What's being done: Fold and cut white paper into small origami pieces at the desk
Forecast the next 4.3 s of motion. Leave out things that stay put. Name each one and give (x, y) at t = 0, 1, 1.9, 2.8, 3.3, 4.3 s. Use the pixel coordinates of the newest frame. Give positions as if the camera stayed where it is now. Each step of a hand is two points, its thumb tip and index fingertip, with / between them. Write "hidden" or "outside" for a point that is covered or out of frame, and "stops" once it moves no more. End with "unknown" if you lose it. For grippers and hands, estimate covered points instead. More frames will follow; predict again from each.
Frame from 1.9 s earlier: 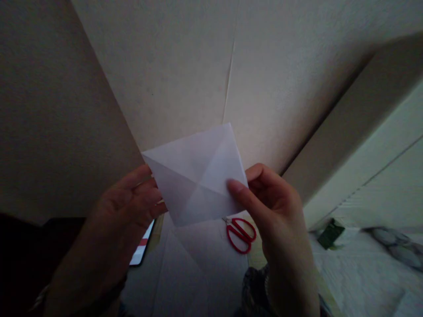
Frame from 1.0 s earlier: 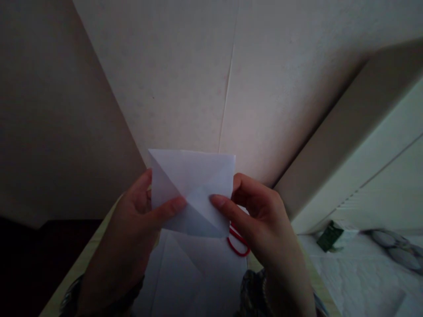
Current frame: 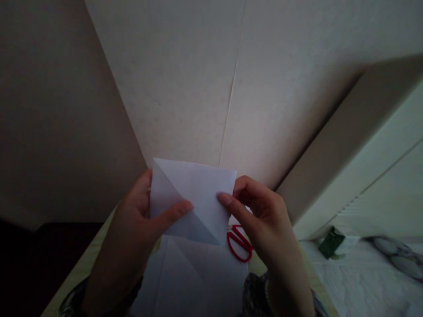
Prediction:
folded white paper square: (192, 201) (208, 208) (209, 227) (195, 222) (187, 218) (152, 220)
left hand: (197, 197)/(177, 177) (206, 202)/(197, 172) (207, 209)/(205, 216) (185, 204)/(182, 209) (171, 199)/(162, 197) (140, 195)/(124, 188)
right hand: (218, 194)/(227, 208) (213, 193)/(214, 200) (211, 202)/(214, 210) (210, 200)/(209, 205) (221, 196)/(224, 207) (244, 250)/(240, 239)

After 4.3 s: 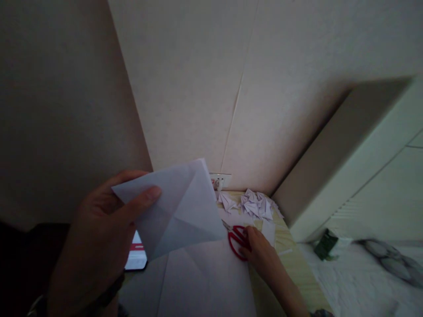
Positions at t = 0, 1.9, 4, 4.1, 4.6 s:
folded white paper square: (174, 211) hidden (205, 218) (211, 226) (210, 241)
red-handled scissors: (237, 238) hidden (250, 236) (254, 240) (260, 250)

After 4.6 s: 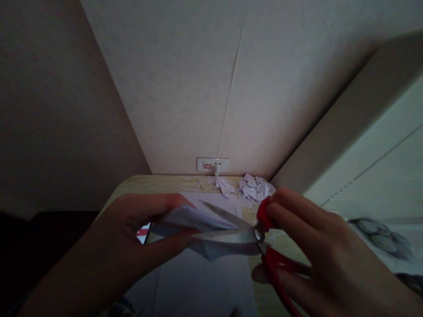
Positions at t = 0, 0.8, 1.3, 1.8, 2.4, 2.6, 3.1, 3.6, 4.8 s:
folded white paper square: (202, 231) (206, 253) (209, 250) (212, 255) (217, 261) (217, 262) (219, 264) (220, 264) (211, 248)
red-handled scissors: (259, 235) (259, 234) (262, 233) (264, 232) (265, 238) (264, 236) (266, 237) (269, 237) (271, 242)
left hand: (201, 225)/(203, 228) (205, 233)/(220, 229) (215, 224)/(221, 226) (222, 228)/(230, 219) (228, 229)/(245, 220) (234, 228)/(247, 214) (239, 218)/(242, 210) (236, 235)/(233, 248) (225, 224)/(225, 231)
right hand: (264, 250)/(262, 240) (255, 253)/(260, 237) (257, 253)/(269, 245) (258, 247)/(274, 249) (265, 256)/(267, 256) (260, 252)/(267, 253) (260, 256)/(264, 250) (256, 258)/(270, 258) (270, 263)/(269, 245)

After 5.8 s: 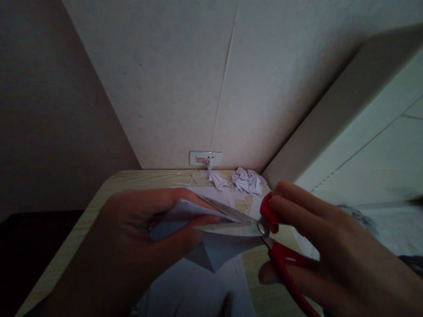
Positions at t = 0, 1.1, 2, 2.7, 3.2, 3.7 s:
folded white paper square: (206, 240) (207, 241) (208, 249) (208, 252) (207, 253) (209, 257)
red-handled scissors: (263, 229) (265, 230) (265, 229) (266, 230) (268, 231) (268, 236)
left hand: (209, 224)/(234, 218) (204, 218)/(229, 213) (216, 221)/(233, 210) (223, 224)/(223, 234) (223, 227)/(228, 235) (219, 228)/(220, 247)
right hand: (260, 248)/(261, 236) (253, 250)/(267, 246) (250, 251)/(266, 243) (252, 250)/(266, 254) (264, 238)/(275, 250) (260, 253)/(271, 256)

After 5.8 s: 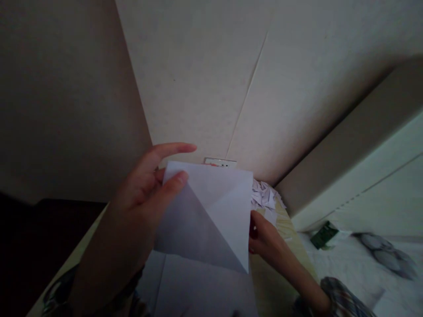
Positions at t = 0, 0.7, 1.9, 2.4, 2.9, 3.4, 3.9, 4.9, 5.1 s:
folded white paper square: (206, 213) (204, 183) (209, 214) (226, 225) (226, 228) (231, 237) (235, 237) (237, 237) (232, 241)
red-handled scissors: (252, 231) (315, 216) (304, 205) (302, 213) (286, 236) (284, 233) (285, 236) (295, 236) (327, 232)
left hand: (193, 173)/(192, 152) (200, 182)/(181, 146) (218, 210)/(228, 211) (216, 202)/(230, 208) (219, 207)/(231, 210) (232, 211)/(235, 221) (235, 210)/(239, 227) (231, 212)/(236, 226) (222, 205)/(233, 218)
right hand: (246, 228)/(248, 227) (288, 246)/(270, 203) (281, 242)/(267, 215) (288, 225)/(302, 216) (284, 240)/(289, 229) (287, 241)/(292, 233) (275, 251)/(293, 242) (281, 253)/(301, 242) (301, 245)/(320, 230)

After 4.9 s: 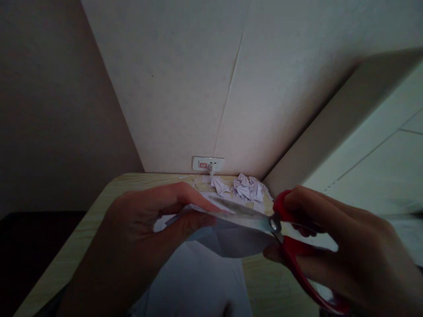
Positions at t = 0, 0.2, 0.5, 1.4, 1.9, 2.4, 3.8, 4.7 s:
folded white paper square: (218, 232) (214, 237) (210, 234) (218, 232) (214, 236) (213, 243) (210, 247) (208, 240)
red-handled scissors: (275, 225) (302, 218) (292, 217) (271, 226) (267, 226) (267, 224) (267, 223) (269, 226)
left hand: (212, 209)/(217, 222) (204, 202)/(214, 214) (203, 200)/(214, 204) (214, 207)/(204, 203) (211, 215)/(202, 190) (213, 212)/(205, 195) (215, 209)/(205, 197) (213, 209)/(200, 187)
right hand: (263, 244)/(281, 231) (281, 234)/(297, 217) (278, 235)/(288, 213) (277, 236)/(278, 230) (265, 240)/(278, 233) (263, 241)/(278, 234) (258, 239)/(286, 244) (269, 239)/(284, 241)

